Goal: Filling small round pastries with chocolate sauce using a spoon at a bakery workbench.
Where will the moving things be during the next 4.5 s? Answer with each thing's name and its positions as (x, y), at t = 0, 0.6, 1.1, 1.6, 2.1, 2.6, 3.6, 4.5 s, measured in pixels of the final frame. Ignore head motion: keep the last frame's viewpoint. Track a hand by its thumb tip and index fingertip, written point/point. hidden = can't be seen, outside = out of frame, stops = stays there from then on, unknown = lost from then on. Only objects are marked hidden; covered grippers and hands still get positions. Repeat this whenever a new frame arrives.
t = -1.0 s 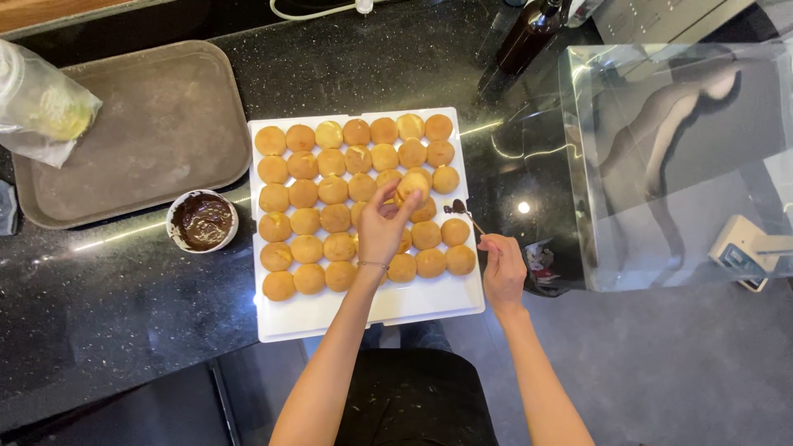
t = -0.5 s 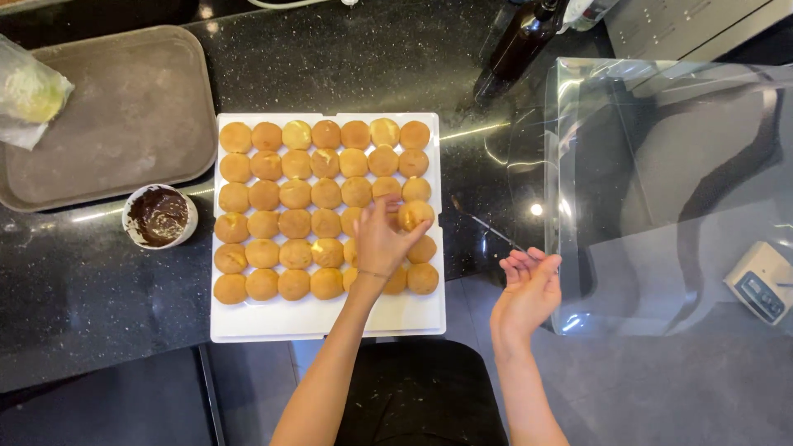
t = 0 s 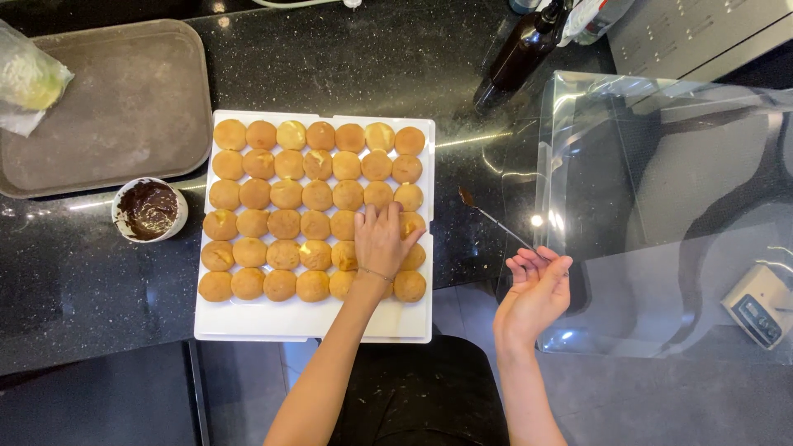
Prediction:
long metal spoon: (498, 224) (494, 218) (474, 208) (422, 217) (419, 214) (425, 211) (496, 193) (443, 178)
round pale golden pastry: (408, 196) (415, 200) (417, 193) (354, 169) (367, 178) (377, 177) (414, 197) (415, 201)
left hand: (425, 232)/(398, 211) (428, 211)/(400, 174) (431, 198)/(400, 168) (367, 170)/(346, 160) (377, 177)/(355, 167) (388, 179)/(366, 169) (422, 206)/(401, 170) (363, 190)/(357, 185)
right hand: (569, 261)/(541, 252) (558, 249)/(532, 239) (519, 231)/(503, 224) (432, 242)/(433, 237) (428, 237)/(430, 231) (437, 232)/(437, 229) (544, 236)/(524, 221) (500, 202)/(480, 197)

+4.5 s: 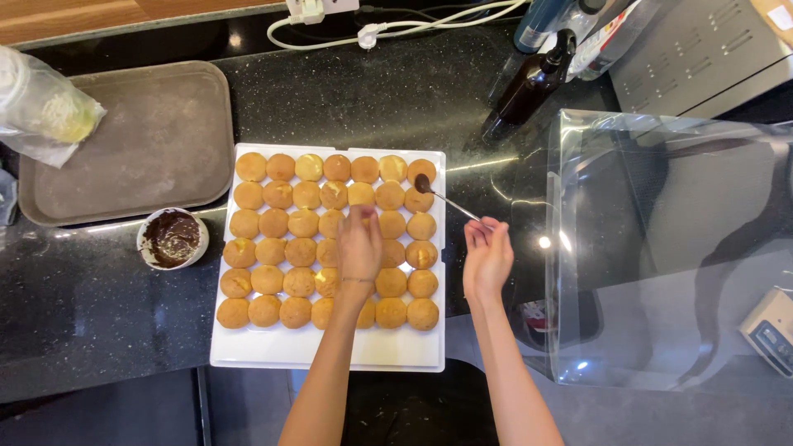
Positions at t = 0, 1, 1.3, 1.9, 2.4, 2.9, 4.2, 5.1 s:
long metal spoon: (452, 204) (484, 203) (498, 212) (268, 215) (175, 258) (254, 234) (444, 209) (482, 195)
round golden pastry: (419, 199) (419, 199) (424, 196) (196, 270) (38, 333) (5, 333) (377, 184) (430, 197)
left hand: (375, 217)/(370, 212) (439, 205)/(417, 184) (432, 204)/(414, 179) (202, 277)/(221, 265) (33, 342)/(62, 319) (12, 338)/(39, 313) (377, 189)/(372, 176) (437, 210)/(415, 173)
right hand: (509, 228)/(488, 223) (538, 231)/(519, 227) (556, 241)/(534, 236) (319, 227)/(311, 225) (192, 272)/(188, 266) (297, 230)/(284, 235) (452, 229)/(452, 226) (526, 223)/(508, 216)

